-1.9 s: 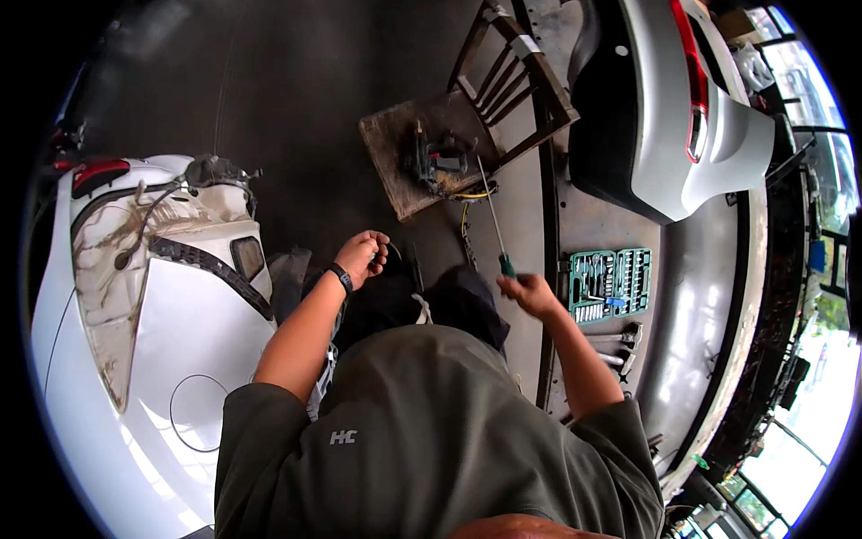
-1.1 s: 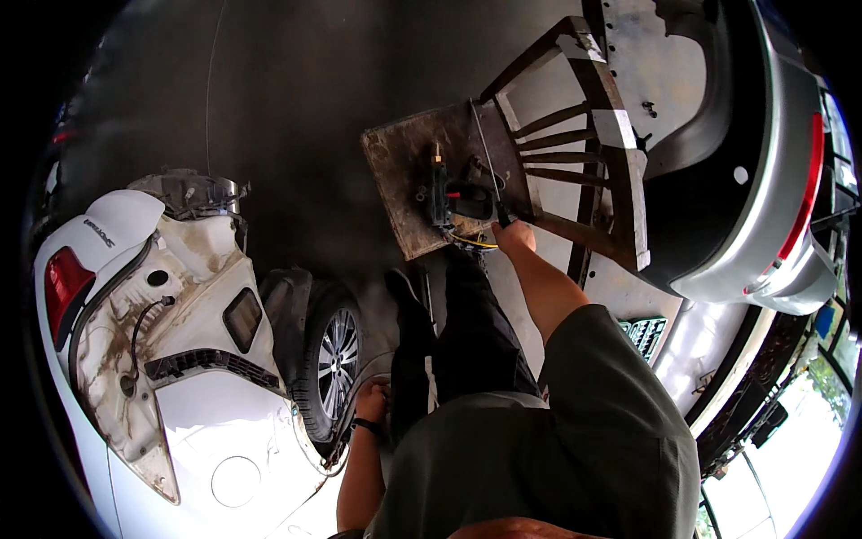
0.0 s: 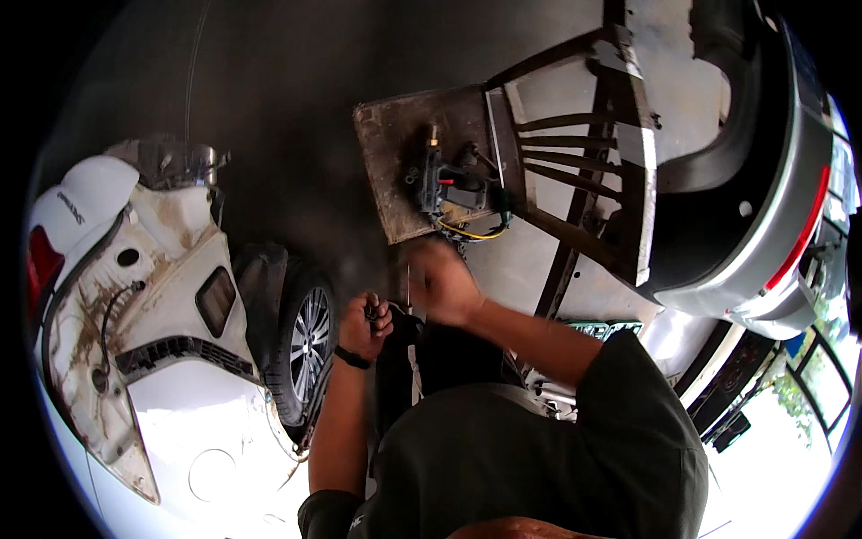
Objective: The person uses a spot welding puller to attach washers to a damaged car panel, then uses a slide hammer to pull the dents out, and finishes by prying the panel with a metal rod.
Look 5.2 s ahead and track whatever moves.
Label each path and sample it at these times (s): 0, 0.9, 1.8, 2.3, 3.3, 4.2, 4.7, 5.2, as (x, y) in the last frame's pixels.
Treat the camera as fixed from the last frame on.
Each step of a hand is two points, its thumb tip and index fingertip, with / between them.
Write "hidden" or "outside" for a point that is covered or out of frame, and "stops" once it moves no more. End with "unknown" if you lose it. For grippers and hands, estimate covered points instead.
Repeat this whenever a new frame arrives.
black spot welding gun with brass tip: (432, 178) (473, 227) (381, 469) (374, 478) (339, 454) stops
handful of metal washers: (372, 314) hidden (341, 486) (338, 483) hidden (310, 459) stops
metal washer: hidden hidden hidden (327, 489) (299, 459) stops
left hand: (366, 298)/(376, 304) (394, 384)/(405, 377) (332, 485)/(335, 483) (328, 480)/(329, 479) (305, 455)/(298, 444) stops
right hand: (418, 278)/(412, 257) (486, 241)/(474, 213) (396, 486)/(391, 472) (389, 493)/(383, 482) (353, 460)/(337, 454) stops

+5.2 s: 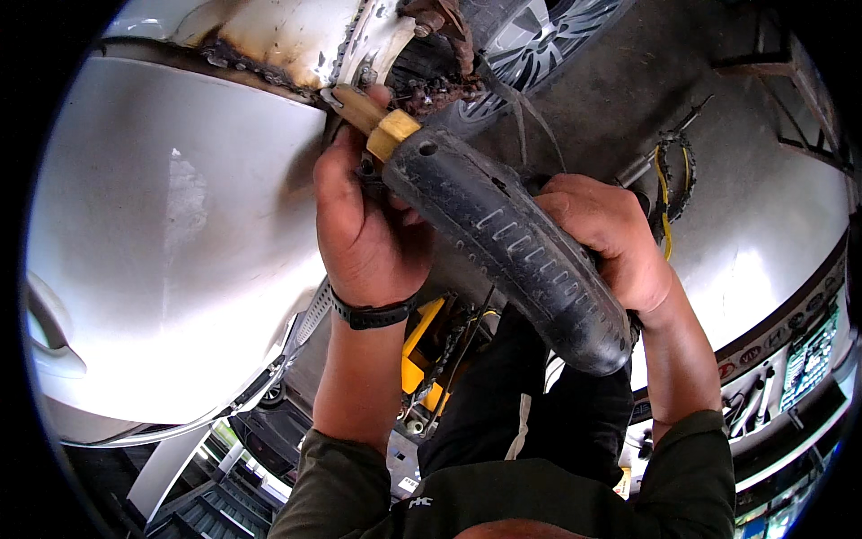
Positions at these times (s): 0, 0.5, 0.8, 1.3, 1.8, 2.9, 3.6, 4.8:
black spot welding gun with brass tip: (498, 240) (497, 234) (496, 233) (500, 225) (499, 227) (521, 238) (578, 280) (597, 260)
handful of metal washers: (368, 168) (354, 158) (354, 159) (356, 164) (352, 164) (364, 174) (406, 174) (444, 180)
metal washer: hidden hidden hidden hidden hidden hidden (396, 150) (434, 115)
left hand: (328, 138)/(379, 87) (308, 122)/(366, 82) (310, 118)/(366, 84) (314, 120)/(367, 84) (309, 122)/(363, 90) (313, 156)/(358, 121) (367, 145)/(386, 123) (394, 117)/(437, 99)
right hand: (535, 282)/(521, 221) (543, 267)/(520, 203) (544, 267)/(519, 206) (544, 253)/(520, 196) (544, 253)/(522, 197) (569, 278)/(546, 217) (596, 356)/(578, 300) (592, 357)/(584, 303)

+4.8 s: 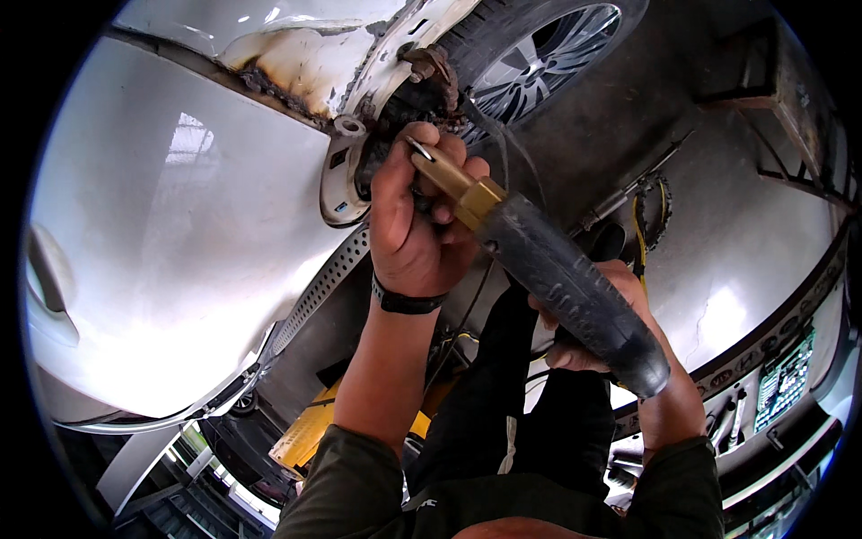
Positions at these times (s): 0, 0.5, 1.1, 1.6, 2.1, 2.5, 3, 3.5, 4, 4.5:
black spot welding gun with brass tip: (555, 279) (509, 250) (496, 244) (496, 241) (496, 242) (495, 241) (516, 245) (552, 282) stops
handful of metal washers: (423, 202) (403, 200) (383, 199) (385, 200) (382, 199) (380, 199) (379, 215) (406, 199) (415, 184) (421, 189)
metal washer: (419, 148) (365, 120) (349, 117) (352, 113) (349, 112) (346, 118) (353, 114) stops
left hand: (387, 146)/(423, 134) (360, 140)/(397, 119) (353, 144)/(377, 105) (349, 145)/(379, 105) (349, 139)/(381, 103) (342, 152)/(374, 109) (347, 181)/(382, 143) (393, 165)/(410, 146) (382, 159)/(405, 141) (391, 160)/(421, 145)
right hand: (549, 365)/(541, 316) (542, 300)/(521, 243) (536, 290)/(515, 234) (534, 285)/(515, 232) (532, 284)/(514, 231) (534, 279)/(520, 229) (549, 290)/(531, 235) (574, 337)/(556, 284) (578, 347)/(555, 294) (573, 354)/(553, 300)

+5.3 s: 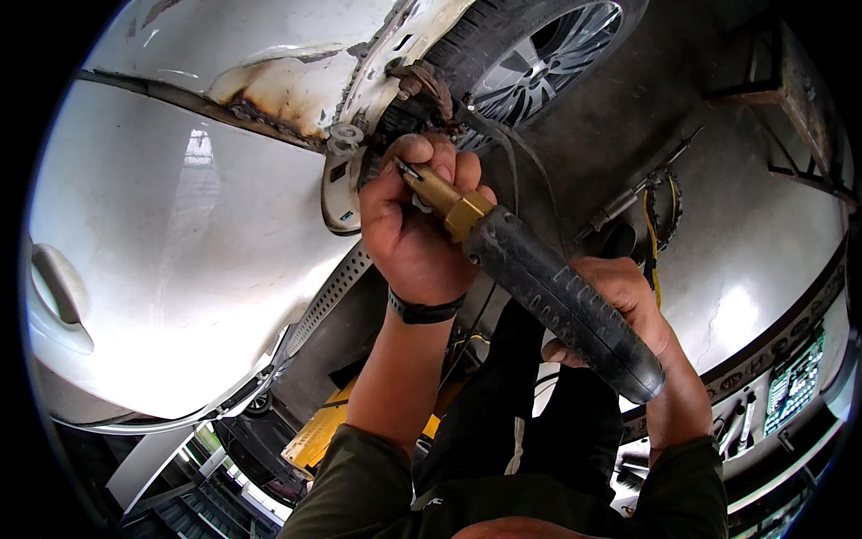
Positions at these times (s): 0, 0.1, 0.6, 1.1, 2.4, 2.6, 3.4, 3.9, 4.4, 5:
black spot welding gun with brass tip: (545, 288) (544, 282) (524, 258) (505, 248) (503, 242) (502, 243) (500, 241) (500, 239) (573, 266) (570, 278)
handful of metal washers: (422, 202) (425, 197) hidden hidden hidden hidden hidden hidden (421, 230) (427, 188)
metal washer: (407, 167) (408, 155) (373, 131) (351, 122) stops
left hand: (385, 170)/(418, 155) (386, 159)/(418, 143) (373, 150)/(395, 109) (360, 150)/(376, 98) (354, 153)/(372, 96) (355, 154)/(372, 98) (357, 156)/(372, 96) (351, 154)/(369, 93) (389, 203)/(413, 153) (378, 159)/(412, 126)
right hand: (559, 366)/(546, 311) (556, 361)/(544, 304) (553, 320)/(535, 259) (542, 301)/(519, 239) (546, 294)/(521, 225) (545, 291)/(521, 221) (545, 286)/(522, 220) (547, 283)/(527, 222) (593, 332)/(579, 278) (591, 352)/(574, 295)

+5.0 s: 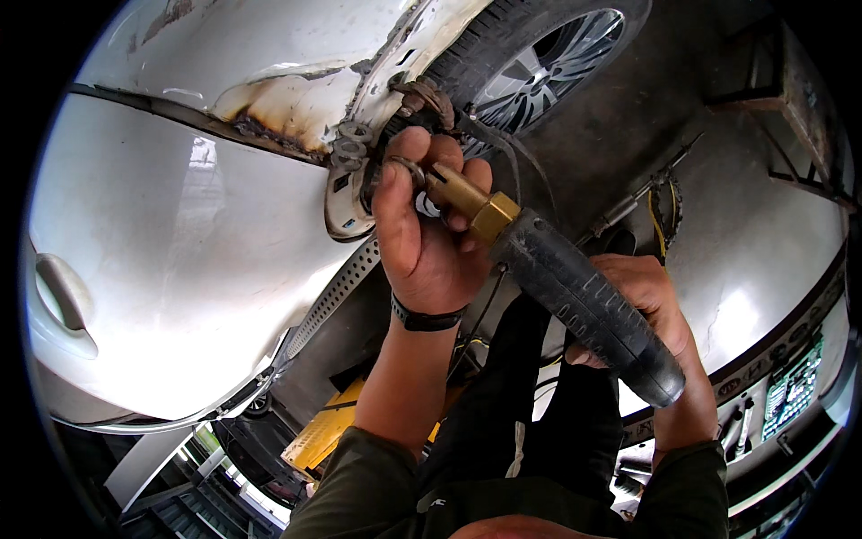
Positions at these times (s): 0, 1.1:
left hand: (380, 174)/(414, 142) (384, 163)/(416, 118)

